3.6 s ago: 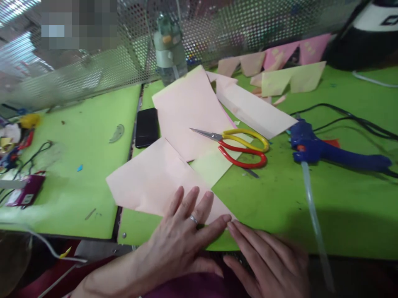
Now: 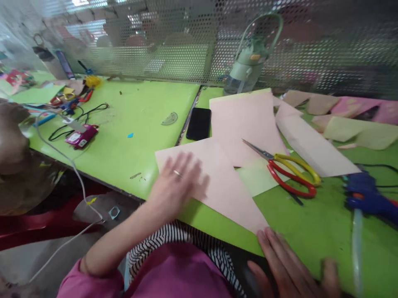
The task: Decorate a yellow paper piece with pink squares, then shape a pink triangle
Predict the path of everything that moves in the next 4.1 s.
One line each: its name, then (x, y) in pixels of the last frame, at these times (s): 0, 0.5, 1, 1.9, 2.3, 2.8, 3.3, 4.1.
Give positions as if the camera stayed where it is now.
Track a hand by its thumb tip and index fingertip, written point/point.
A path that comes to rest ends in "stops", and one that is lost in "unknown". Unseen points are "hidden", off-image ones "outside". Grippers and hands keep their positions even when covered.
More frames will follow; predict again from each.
folded pale pink paper sheet: (211, 178) (204, 178) (203, 175) (226, 213) (220, 214) (278, 103) (204, 224) (211, 188)
left hand: (197, 185)/(200, 162) (195, 227)/(192, 181) (191, 233)/(195, 186) (187, 259)/(208, 213) (188, 214)/(193, 181) (180, 140)/(172, 109) (171, 203)/(183, 204) (169, 192)/(172, 192)
right hand: (252, 261)/(265, 233) (240, 249)/(253, 222) (239, 268)/(264, 235) (245, 192)/(255, 184) (242, 202)/(252, 206) unknown

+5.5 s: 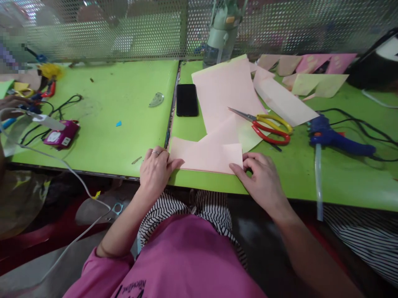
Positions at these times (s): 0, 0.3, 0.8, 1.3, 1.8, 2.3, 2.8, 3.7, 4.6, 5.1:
left hand: (183, 160)/(169, 163) (183, 160)/(168, 162) (180, 167)/(198, 161) (206, 193)/(199, 167) (215, 214)/(211, 170) (212, 215)/(199, 168) (202, 206)/(194, 168) (218, 210)/(200, 165) (185, 194)/(172, 164) (176, 177)/(169, 154)
right hand: (232, 163)/(243, 173) (232, 163)/(243, 173) (230, 164)/(243, 174) (230, 164)/(243, 173) (237, 165)/(243, 159) (209, 198)/(217, 168) (212, 195)/(219, 167) (224, 196)/(236, 170) (227, 191)/(235, 172) (221, 170)/(228, 148)

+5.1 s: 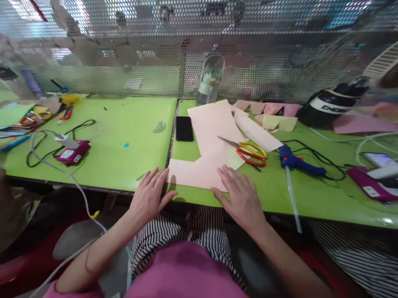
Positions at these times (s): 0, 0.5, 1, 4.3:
folded pale pink paper sheet: (202, 172) (200, 177) (226, 125) (192, 170)
left hand: (175, 192)/(169, 172) (171, 184)/(167, 151) (193, 141)/(197, 120) (221, 210)/(223, 197)
right hand: (213, 186)/(217, 168) (204, 175)/(210, 171) (253, 131)/(233, 123) unknown

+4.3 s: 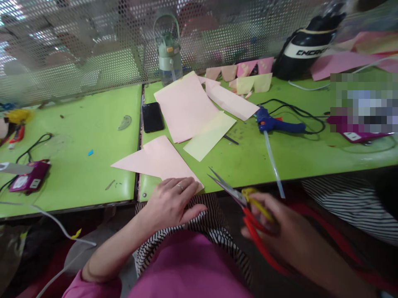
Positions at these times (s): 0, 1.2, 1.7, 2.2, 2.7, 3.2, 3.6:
folded pale pink paper sheet: (160, 162) (162, 189) (157, 190) (169, 187) (174, 168) (162, 158) (161, 162)
left hand: (198, 197)/(199, 182) (189, 178)/(186, 181) (188, 181)/(185, 183) (164, 164)/(162, 165) (170, 148)/(170, 132) (196, 197)/(181, 157) (168, 209)/(143, 165)

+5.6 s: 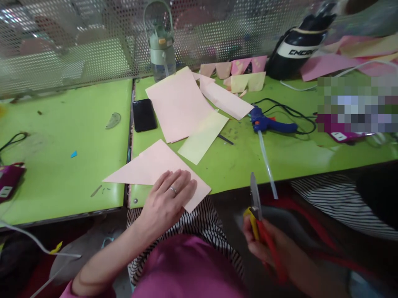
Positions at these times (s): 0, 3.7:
folded pale pink paper sheet: (159, 167) (156, 181)
scissors with red and yellow handles: (260, 225) (246, 235)
left hand: (178, 196)/(194, 182) (180, 205)/(201, 195)
right hand: (243, 233)/(244, 232) (256, 214)/(234, 258)

